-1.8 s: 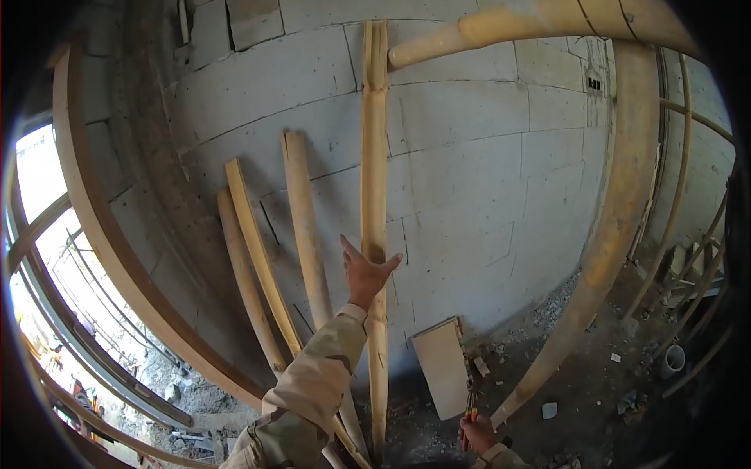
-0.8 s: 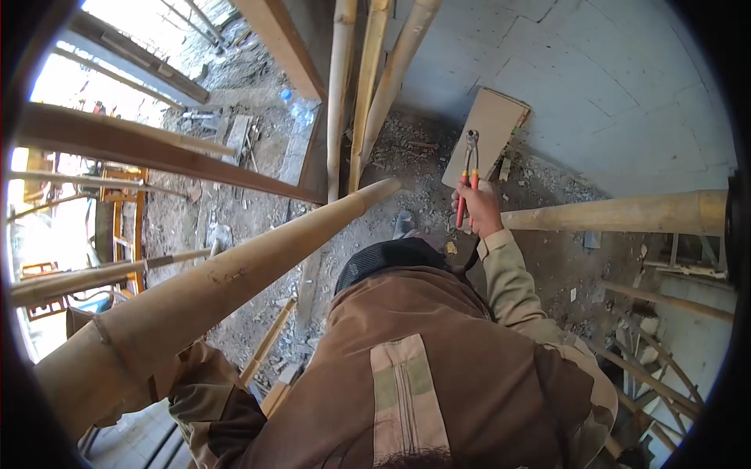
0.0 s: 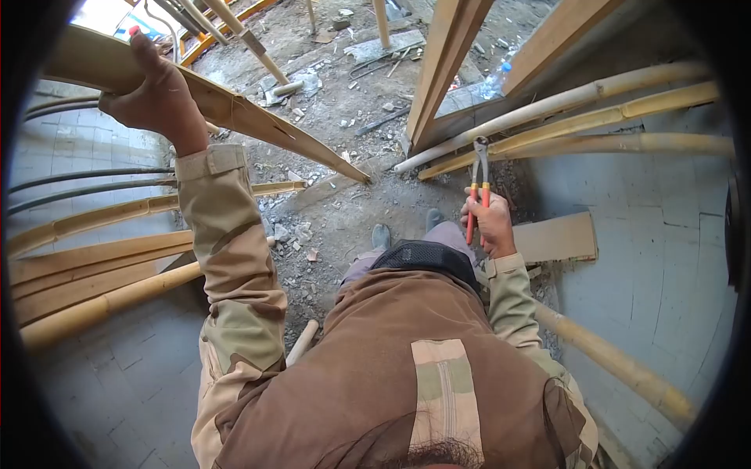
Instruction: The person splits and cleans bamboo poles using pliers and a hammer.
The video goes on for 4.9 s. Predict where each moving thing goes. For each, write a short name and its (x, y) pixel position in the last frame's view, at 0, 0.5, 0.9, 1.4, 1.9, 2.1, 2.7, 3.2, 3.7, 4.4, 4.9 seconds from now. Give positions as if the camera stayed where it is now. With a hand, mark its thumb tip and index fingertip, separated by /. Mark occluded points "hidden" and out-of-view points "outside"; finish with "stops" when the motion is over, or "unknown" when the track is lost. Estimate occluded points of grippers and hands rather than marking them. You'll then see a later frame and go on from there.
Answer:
split bamboo pole: (199, 96) (166, 137) (209, 247) (237, 303) (229, 296) (230, 304) (234, 312) (233, 317) (235, 314) (240, 318) (233, 301)
red-handled pincer pliers: (479, 188) (433, 152) (372, 154) (354, 161) (339, 205) (357, 159) (341, 192) (340, 218) (345, 161) (355, 165) (369, 161)
left hand: (156, 30)/(122, 71) (133, 82)/(106, 107) (178, 222)/(156, 196) (204, 335)/(171, 299) (194, 315)/(162, 286) (192, 326)/(161, 298) (199, 347)/(169, 318) (200, 343)/(167, 316) (198, 340)/(165, 312) (204, 350)/(170, 322) (198, 325)/(161, 295)
right hand: (470, 199)/(468, 194) (438, 164)/(430, 165) (390, 179)/(380, 169) (366, 183)/(357, 168) (361, 222)/(354, 211) (369, 180)/(366, 167) (364, 218)/(353, 212) (365, 219)/(355, 206) (357, 194)/(349, 177) (368, 192)/(363, 180) (373, 187)/(376, 173)

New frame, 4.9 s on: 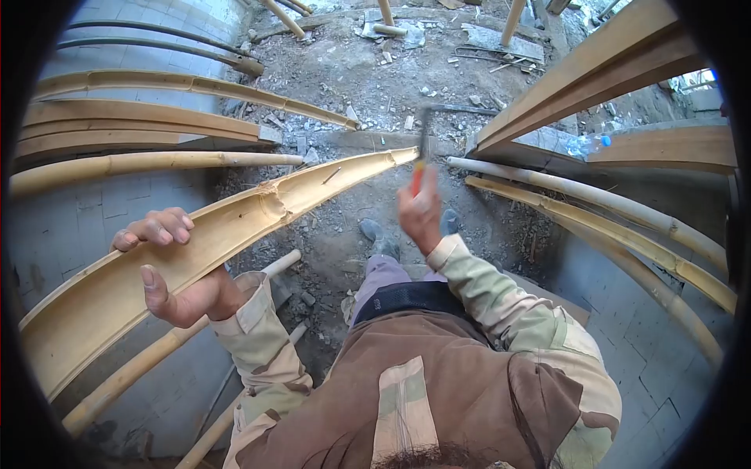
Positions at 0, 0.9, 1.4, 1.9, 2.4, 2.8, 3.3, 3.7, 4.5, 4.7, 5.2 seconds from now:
split bamboo pole: (211, 237) (208, 224) (207, 218) (169, 179) (173, 39) (180, 45) (188, 50) (212, 14) outside outside (281, 26)
red-handled pincer pliers: (421, 158) (369, 201) (400, 184) (390, 167) (401, 168) (397, 172) (410, 175) (398, 168) (404, 143) (411, 139) (475, 220)
left hand: (153, 279)/(129, 234) (145, 257)/(128, 215) (143, 257)/(127, 208) (126, 157)/(126, 144) outside/(148, 20) outside/(163, 23) outside/(174, 22) (334, 8)/(138, 66) outside outside outside
right hand: (410, 186)/(421, 174) (391, 223)/(391, 202) (408, 203)/(415, 192) (395, 203)/(396, 202) (411, 206)/(410, 201) (412, 206)/(409, 198) (429, 203)/(434, 201) (404, 198)/(411, 203) (413, 182)/(413, 183) (416, 182)/(413, 178) (485, 241)/(474, 225)

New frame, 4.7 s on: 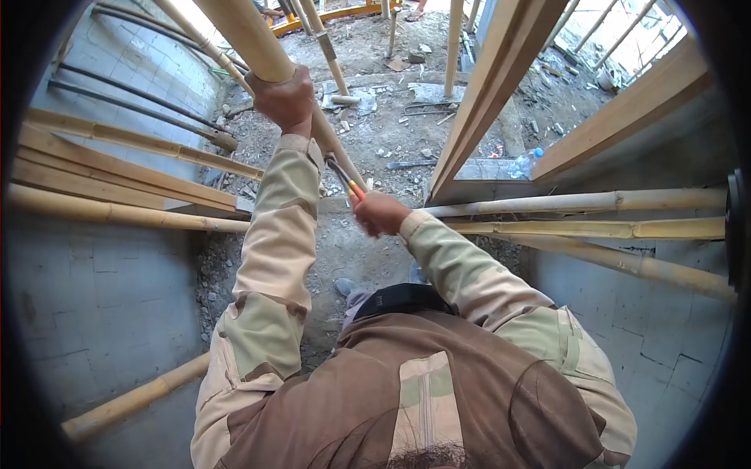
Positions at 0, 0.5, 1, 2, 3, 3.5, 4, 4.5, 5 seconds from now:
split bamboo pole: (279, 76) (249, 104) (251, 161) (245, 187) (124, 310) (202, 295) (231, 266) (278, 252) (265, 232)
red-handled pincer pliers: (349, 183) (407, 236) (479, 190) (479, 209) (413, 247) (413, 251) (373, 229) (356, 203) (286, 181)
left hand: (298, 63)/(266, 65) (244, 72)/(237, 83) (215, 123)/(209, 131) (210, 156)/(192, 165) (168, 279)/(159, 289) (145, 311)/(147, 317) (126, 318)/(134, 322) (165, 317)/(171, 316) (196, 316)/(198, 313)
right hand: (357, 215)/(354, 214) (418, 251)/(407, 241) (482, 200)/(485, 203) (473, 226)/(472, 228) (401, 234)/(391, 245) (403, 254)/(402, 257) (359, 228)/(359, 228) (340, 196)/(339, 199) (274, 179)/(272, 175)

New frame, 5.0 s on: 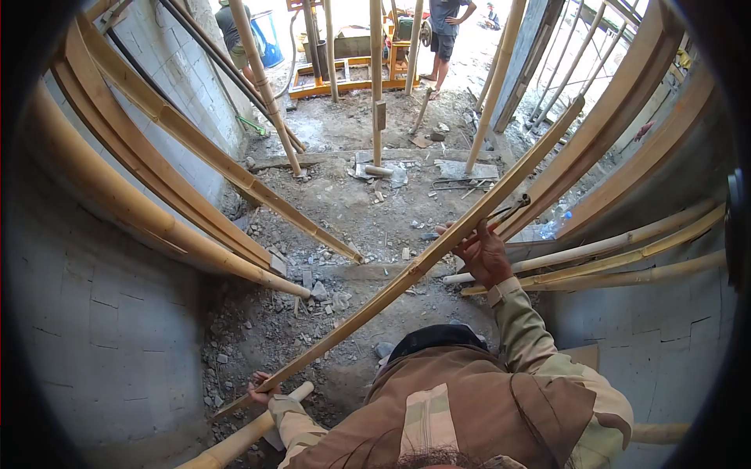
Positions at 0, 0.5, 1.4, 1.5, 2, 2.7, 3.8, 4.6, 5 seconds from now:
split bamboo pole: (405, 279) (422, 247) (542, 191) (571, 202) (574, 238) (578, 260) (561, 267) (563, 276) (560, 281)
red-handled pincer pliers: (493, 223) (493, 214) (485, 262) (487, 267) (607, 265) (686, 277) (683, 310) (621, 243) (627, 246)
left hand: (248, 380)/(250, 376) (263, 334)/(269, 341) (556, 132)/(565, 148) (587, 165)/(590, 185) (599, 221)/(587, 225) (604, 231)/(597, 251) (594, 244)/(586, 256) (594, 257)/(581, 265) (592, 256)/(581, 266)
right hand: (486, 219)/(467, 218) (451, 228)/(448, 217) (461, 288)/(446, 267) (468, 287)/(455, 271) (600, 271)/(597, 271) (673, 265)/(683, 270) (665, 265)/(668, 271) (621, 269)/(628, 262) (627, 273)/(634, 270)

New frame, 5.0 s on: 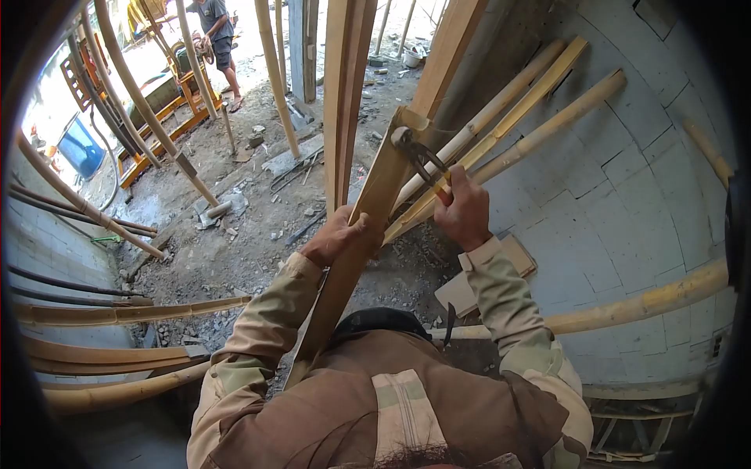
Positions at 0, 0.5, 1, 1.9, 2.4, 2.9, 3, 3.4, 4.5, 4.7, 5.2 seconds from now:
split bamboo pole: (350, 264) (346, 262) (342, 264) (342, 271) (345, 272) (342, 264) (342, 267) (338, 269) (313, 248) stops
red-handled pincer pliers: (427, 166) (500, 201) (475, 260) (453, 272) (422, 164) (469, 219) (473, 229) (492, 219) (414, 146) (403, 154) (395, 159)
left hand: (367, 218)/(380, 223) (363, 221)/(377, 226) (363, 218)/(377, 225) (361, 218)/(380, 229) (369, 229)/(383, 233) (357, 222)/(378, 226) (360, 223)/(378, 227) (356, 229)/(372, 232) (257, 234)/(315, 285) (250, 235)/(308, 285) (257, 238)/(308, 281)
right hand: (449, 195)/(453, 188) (461, 194)/(470, 199) (462, 207)/(473, 215) (451, 205)/(464, 211) (447, 184)/(449, 180) (459, 205)/(466, 203) (463, 196)/(469, 196) (449, 191)/(459, 189) (443, 151)/(430, 136) (441, 162)/(417, 149) (433, 158)/(406, 144)

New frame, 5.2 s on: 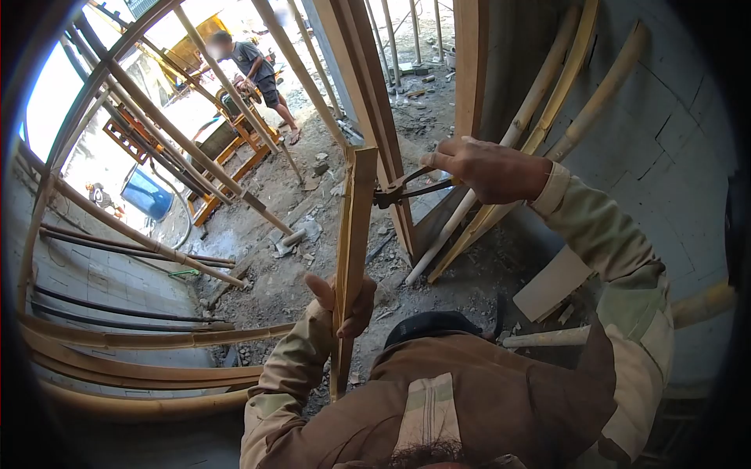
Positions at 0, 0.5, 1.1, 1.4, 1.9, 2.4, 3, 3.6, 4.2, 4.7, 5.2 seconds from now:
split bamboo pole: (350, 281) (347, 284) (311, 296) (335, 301) (340, 327) (343, 332) (325, 330) (321, 317) (327, 338) (213, 321) (354, 278)
red-handled pincer pliers: (420, 184) (422, 207) (403, 229) (450, 264) (469, 283) (473, 284) (456, 273) (449, 258) (464, 285) (532, 167) (428, 204)
left hand: (297, 276)/(350, 310) (290, 276)/(381, 249) (347, 204)/(365, 155) (388, 246)/(378, 224) (408, 276)/(384, 243) (402, 286)/(383, 248) (370, 287)/(357, 248) (369, 269)/(356, 229) (371, 298)/(364, 252) (186, 211)/(192, 184) (377, 217)/(368, 151)
right hand: (459, 175)/(428, 167) (454, 208)/(456, 206) (443, 245)/(444, 232) (498, 284)/(489, 261) (520, 280)/(501, 261) (527, 296)/(511, 282) (503, 274)/(490, 248) (503, 242)/(491, 224) (522, 276)/(508, 263) (559, 165)/(551, 152) (448, 227)/(447, 215)

